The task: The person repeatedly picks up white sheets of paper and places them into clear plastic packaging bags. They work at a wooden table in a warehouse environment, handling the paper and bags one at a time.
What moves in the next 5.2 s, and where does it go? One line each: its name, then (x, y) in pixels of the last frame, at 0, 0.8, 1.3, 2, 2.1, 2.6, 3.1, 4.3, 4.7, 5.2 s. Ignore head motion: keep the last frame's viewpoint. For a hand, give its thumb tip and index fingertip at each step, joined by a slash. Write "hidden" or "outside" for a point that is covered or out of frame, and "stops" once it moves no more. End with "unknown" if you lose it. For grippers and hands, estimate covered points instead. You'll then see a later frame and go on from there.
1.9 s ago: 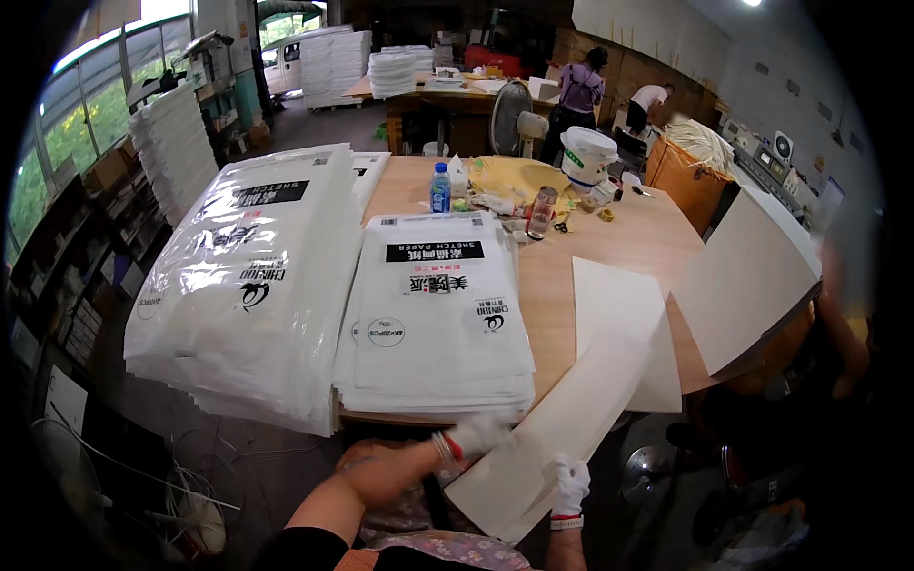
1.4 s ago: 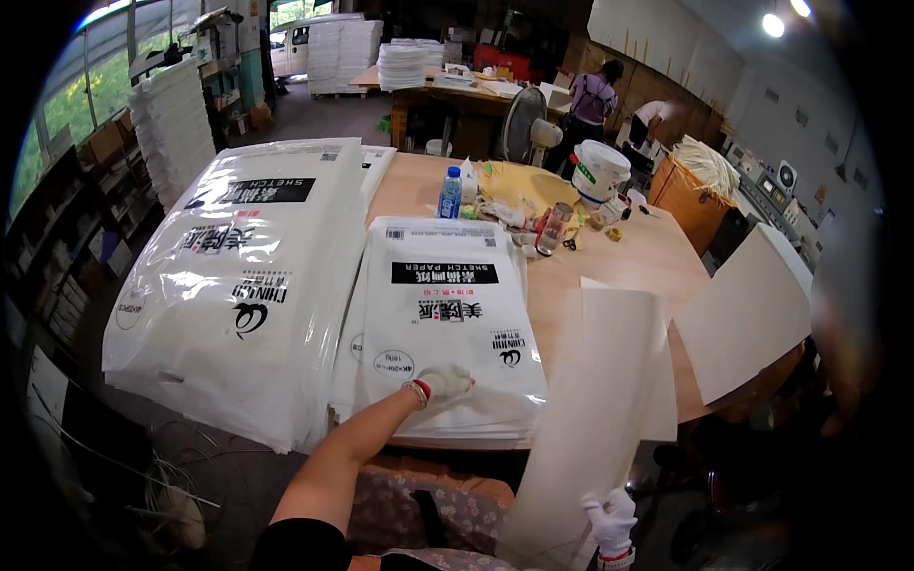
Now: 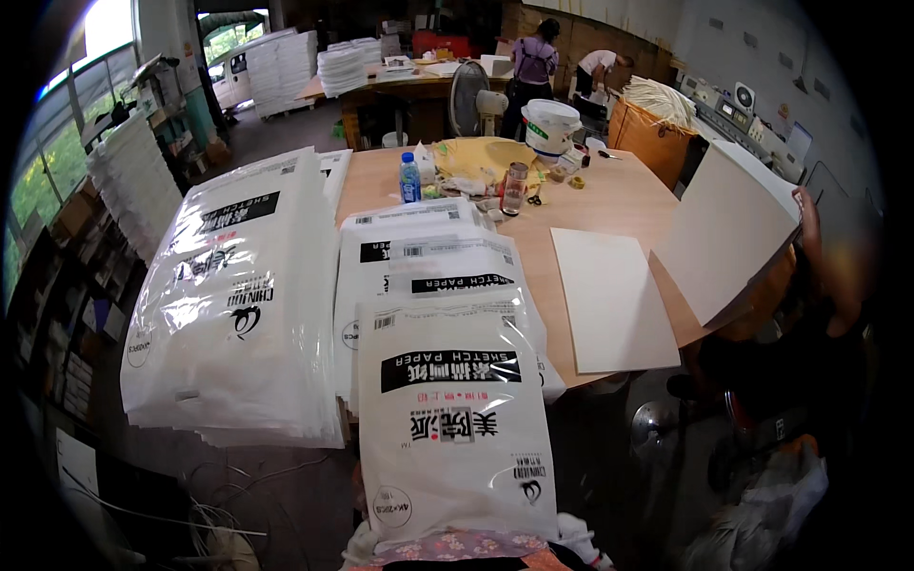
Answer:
white paper sheets: (454, 428) (254, 265) hidden hidden hidden hidden hidden hidden hidden hidden
clear printed plastic bag: (454, 421) (263, 256) (222, 275) stops
white paper sheets: (611, 300) (611, 300) (611, 300) (615, 280) (614, 277) (593, 371) (593, 368) (474, 361) (470, 391) (463, 412)
clear printed plastic bag: (457, 278) (457, 278) (457, 278) (457, 278) (457, 278) (457, 278) (428, 298) (481, 318) (456, 323) (458, 399)
left hand: (382, 503)/(384, 490) (118, 370)/(113, 352) (415, 445)/(414, 443) (472, 342)/(473, 327) (531, 366)/(540, 362) (549, 455)/(556, 411) (464, 371)/(458, 369) (562, 416)/(569, 393) (424, 416)/(426, 402) (382, 507)/(387, 497)
right hand: (542, 521)/(543, 517) (384, 392)/(373, 371) (473, 384)/(468, 376) (608, 377)/(606, 373) (604, 368)/(600, 367) (595, 423)/(583, 421) (600, 432)/(605, 419) (556, 417)/(567, 387) (544, 380)/(552, 353) (549, 502)/(549, 477)

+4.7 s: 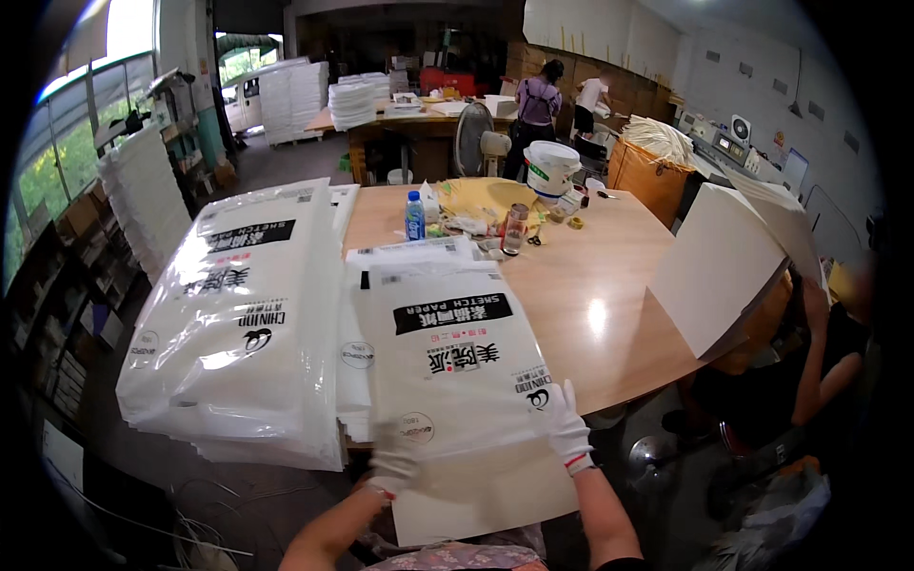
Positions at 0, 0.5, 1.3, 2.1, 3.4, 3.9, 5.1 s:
white paper sheets: (468, 414) (458, 438) (270, 295) hidden hidden hidden hidden
clear printed plastic bag: (457, 360) (458, 432) (280, 278) (235, 302) stops
white paper sheets: hidden hidden (632, 358) (604, 330) (578, 422) (504, 430) (460, 446)
clear printed plastic bag: hidden (454, 329) (454, 329) (454, 329) (431, 331) (424, 320) (459, 442)
left hand: (424, 447)/(426, 434) (378, 534)/(384, 524) (127, 385)/(124, 367) (340, 504)/(343, 503) (424, 392)/(416, 378) (468, 314)/(474, 314) (374, 550)/(371, 545)
right hand: (541, 414)/(549, 388) (546, 530)/(546, 506) (399, 399)/(389, 381) (595, 423)/(608, 389) (585, 449)/(588, 441) (536, 479)/(549, 476) (541, 525)/(545, 507)

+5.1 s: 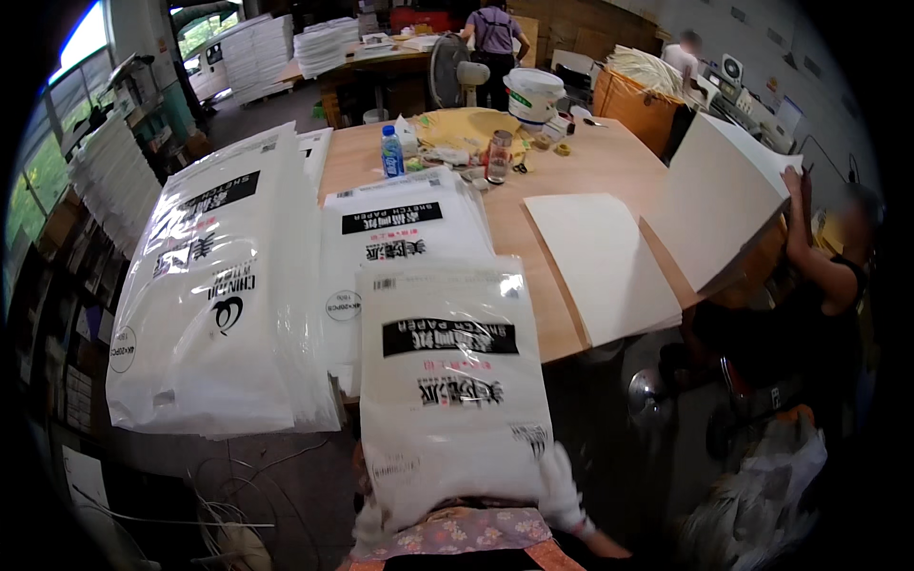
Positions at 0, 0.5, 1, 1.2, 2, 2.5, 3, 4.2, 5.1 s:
white paper sheets: (454, 393) (457, 378) (167, 277) hidden hidden hidden hidden hidden hidden
clear printed plastic bag: (454, 385) (456, 363) (191, 261) (215, 257) (200, 259) stops
white paper sheets: (600, 264) (600, 264) (600, 264) (600, 264) (608, 256) (564, 342) (571, 354) (462, 339) (464, 364)
clear printed plastic bag: (400, 236) (400, 236) (400, 236) (400, 236) (400, 236) (400, 236) (405, 269) (460, 278) (461, 352)
left hand: (382, 507)/(378, 502) (396, 429)/(404, 420) (86, 371)/(87, 358) (156, 428)/(154, 416) (471, 404)/(475, 400) (528, 393)/(529, 359) (413, 328)/(403, 316) (371, 371)/(371, 360) (396, 425)/(400, 431)
right hand: (546, 469)/(548, 450) (527, 420)/(517, 408) (269, 376)/(265, 377) (371, 387)/(360, 374) (612, 309)/(614, 313) (606, 387)/(589, 389) (580, 398)/(583, 387) (548, 361)/(542, 332) (533, 415)/(526, 406)

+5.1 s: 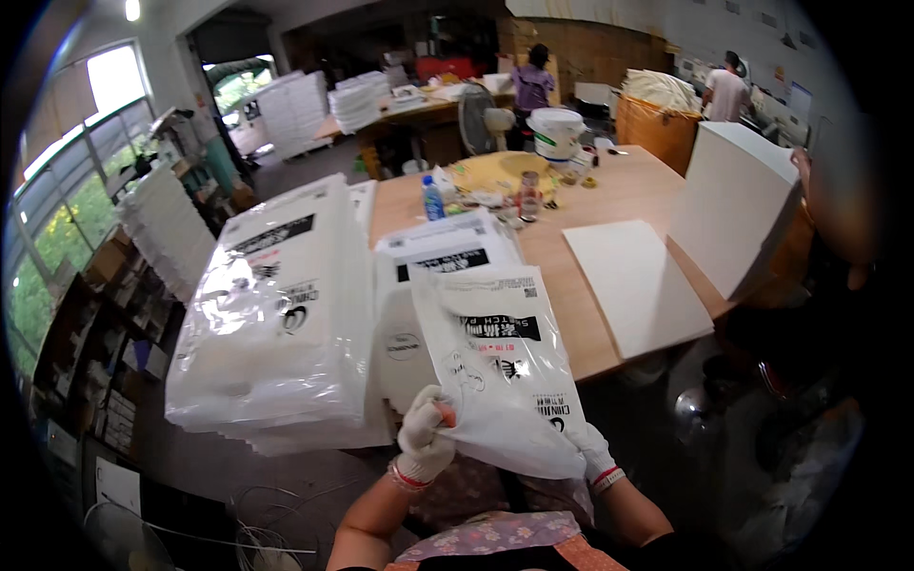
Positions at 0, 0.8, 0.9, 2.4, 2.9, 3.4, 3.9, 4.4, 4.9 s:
clear printed plastic bag: (500, 368) (266, 295) stops
white paper sheets: (636, 283) (636, 283) (636, 283) (598, 374) (536, 380) (514, 348) (501, 362) (494, 380) (445, 337)
clear printed plastic bag: (443, 254) (443, 254) (443, 254) (443, 254) (432, 288) (467, 249) (491, 285) (494, 373) (446, 331)
left hand: (439, 423)/(441, 427) (338, 467)/(341, 467) (374, 470)/(377, 470) (498, 385)/(493, 372) (474, 320)/(479, 327) (544, 357)/(547, 331) (427, 386)/(424, 371) (403, 481)/(402, 476) (349, 429)/(357, 433)
right hand: (571, 427)/(565, 421) (544, 378)/(545, 370) (588, 372)/(602, 347) (608, 401)/(610, 394) (587, 439)/(600, 433) (578, 358)/(594, 340) (576, 364)/(581, 346) (588, 478)/(588, 454) (530, 410)/(521, 392)

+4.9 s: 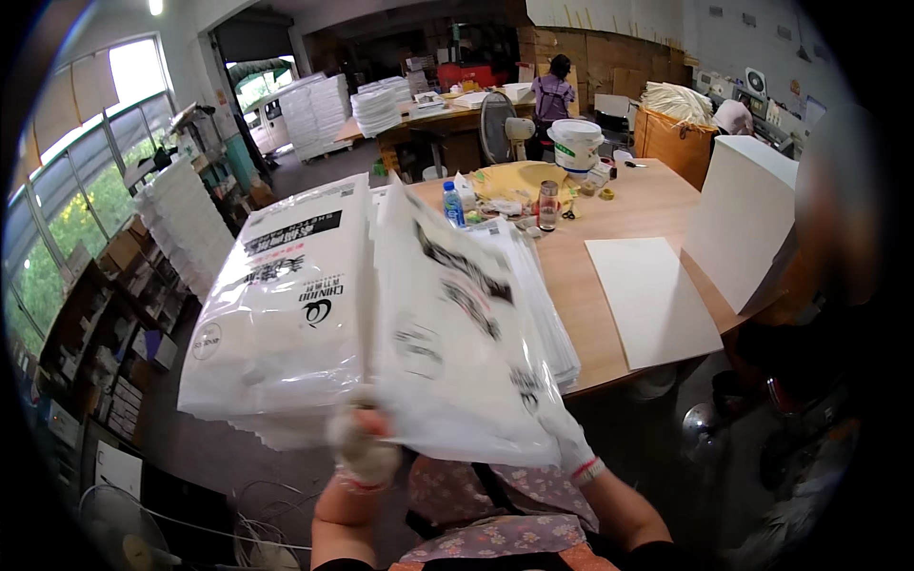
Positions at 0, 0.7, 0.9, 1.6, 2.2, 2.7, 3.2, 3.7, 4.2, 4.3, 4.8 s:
clear printed plastic bag: (464, 331) (282, 291) (282, 291) (282, 291) (282, 291) (282, 291) (282, 291) (282, 291) (282, 291) (282, 291) hidden
white paper sheets: (650, 300) (650, 300) (647, 296) (621, 375) (636, 379) (545, 390) (514, 350) (507, 402) (508, 389) (506, 384) (275, 272)
clear printed plastic bag: (526, 278) (526, 278) (526, 278) (526, 278) (473, 298) (458, 296) (495, 295) (503, 384) (508, 390) (507, 384) (273, 273)
left hand: (369, 417)/(376, 421) (270, 461)/(269, 458) (401, 478)/(399, 478) (582, 392)/(586, 385) (470, 358)/(459, 347) (493, 293)/(498, 294) (523, 397)/(526, 376) (435, 468)/(436, 465) (444, 471)/(445, 469) (461, 436)/(462, 436) (148, 338)/(154, 325)
right hand: (541, 412)/(533, 395) (513, 353)/(514, 332) (631, 370)/(642, 357) (665, 401)/(655, 406) (639, 419)/(642, 412) (587, 445)/(606, 440) (598, 366)/(606, 359) (586, 458)/(594, 431) (600, 465)/(600, 453) (573, 450)/(565, 444) (349, 360)/(344, 369)

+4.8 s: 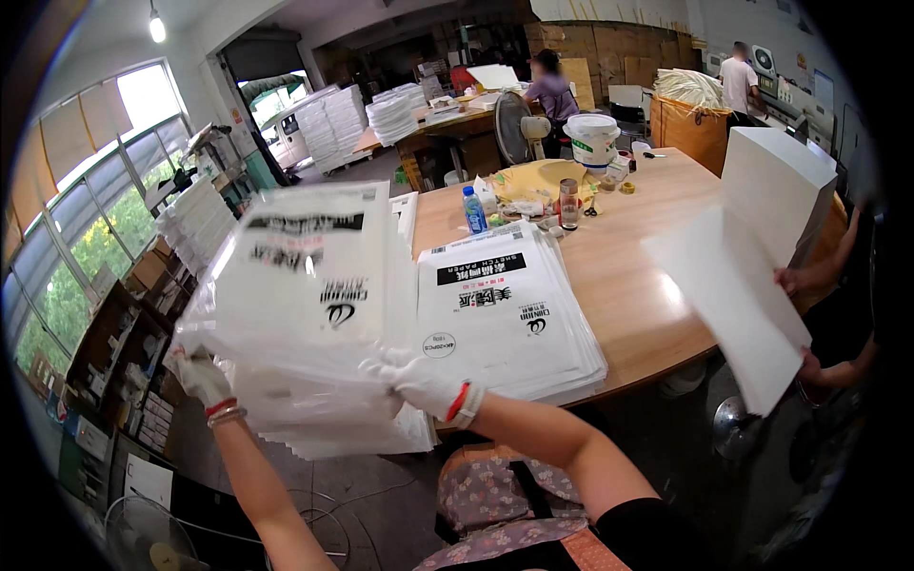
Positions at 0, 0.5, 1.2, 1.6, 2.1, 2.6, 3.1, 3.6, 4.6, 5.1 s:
white paper sheets: hidden (674, 285) (678, 278) (639, 371) (635, 377) (569, 382) (541, 356) (535, 408) (303, 287) hidden
clear printed plastic bag: (497, 307) (497, 307) (497, 307) (497, 307) (500, 309) (499, 301) (537, 313) (539, 418) (303, 290) (308, 308)
left hand: (176, 353)/(182, 341) (381, 499)/(384, 496) (509, 450)/(509, 448) (594, 396)/(599, 389) (520, 371)/(509, 360) (536, 299)/(540, 298) (526, 396)/(530, 377) (466, 514)/(468, 503) (177, 358)/(178, 347) (399, 514)/(395, 508)
right hand: (377, 370)/(372, 379) (646, 401)/(662, 364) (674, 347)/(676, 338) (692, 404)/(677, 405) (647, 409)/(650, 402) (615, 429)/(629, 422) (625, 359)/(632, 352) (618, 495)/(630, 464) (382, 366)/(374, 373) (646, 370)/(669, 340)

